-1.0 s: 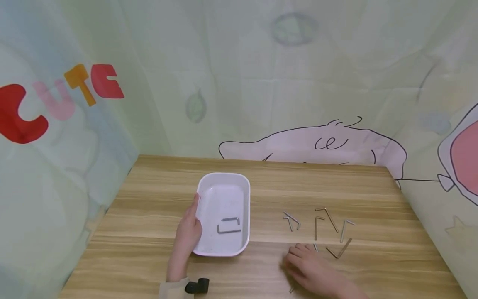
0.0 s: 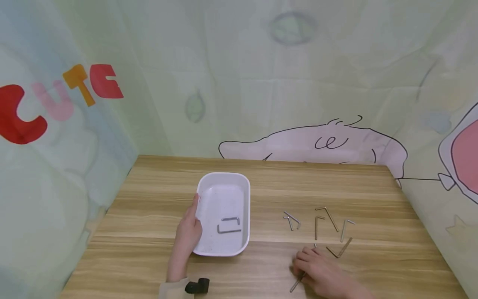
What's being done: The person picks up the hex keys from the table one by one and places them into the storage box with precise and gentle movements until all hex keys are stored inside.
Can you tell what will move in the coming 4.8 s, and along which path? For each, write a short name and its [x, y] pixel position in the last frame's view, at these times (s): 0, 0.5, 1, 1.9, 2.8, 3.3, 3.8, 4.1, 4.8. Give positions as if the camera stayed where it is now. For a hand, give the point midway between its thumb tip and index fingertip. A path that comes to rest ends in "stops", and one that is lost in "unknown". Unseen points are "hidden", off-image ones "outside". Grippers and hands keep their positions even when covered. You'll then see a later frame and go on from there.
long bronze hex key: [297, 282] [297, 281] [296, 281] [295, 278] [279, 265] [271, 251] [262, 240] [257, 235] [244, 219]
right hand: [291, 273] [287, 275] [287, 274] [287, 271] [278, 258] [271, 245] [259, 234] [256, 228] [242, 213]

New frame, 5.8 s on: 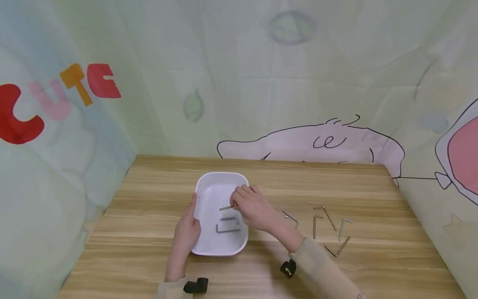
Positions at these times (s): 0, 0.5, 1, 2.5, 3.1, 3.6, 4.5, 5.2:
long bronze hex key: [229, 208] [223, 206] [219, 205] [221, 213] [221, 213] [226, 211] stops
right hand: [226, 204] [220, 204] [216, 203] [216, 207] [217, 207] [218, 203] [222, 204] [227, 206]

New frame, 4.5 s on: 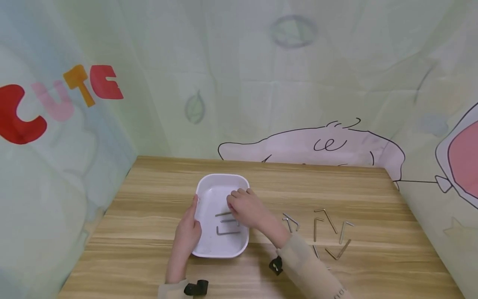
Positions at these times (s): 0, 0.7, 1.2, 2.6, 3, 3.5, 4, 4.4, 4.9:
right hand: [223, 206] [227, 207] [231, 209] [248, 211] [254, 214] [262, 217] [269, 219] [274, 218] [275, 219]

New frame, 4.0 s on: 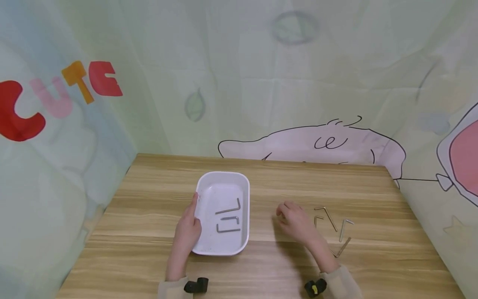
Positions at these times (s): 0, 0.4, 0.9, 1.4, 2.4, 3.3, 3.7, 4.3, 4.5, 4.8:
short silver hex key: hidden [285, 217] [285, 217] [286, 217] [283, 220] [284, 221] [282, 220] [281, 216] [279, 214] [275, 213]

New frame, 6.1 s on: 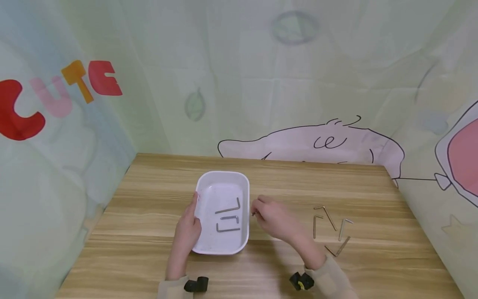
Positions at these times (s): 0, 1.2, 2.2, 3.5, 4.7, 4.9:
short silver hex key: [254, 214] [228, 230] [225, 240] [230, 241] stops
right hand: [246, 212] [221, 227] [219, 236] [227, 229] [257, 215] [262, 214]

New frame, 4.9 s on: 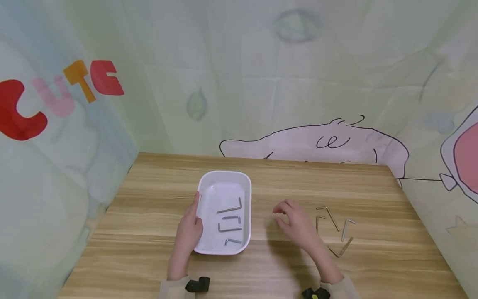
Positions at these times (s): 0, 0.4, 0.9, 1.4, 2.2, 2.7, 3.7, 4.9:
right hand: [265, 215] [272, 213] [275, 212] [278, 212] [278, 212] [279, 213] stops

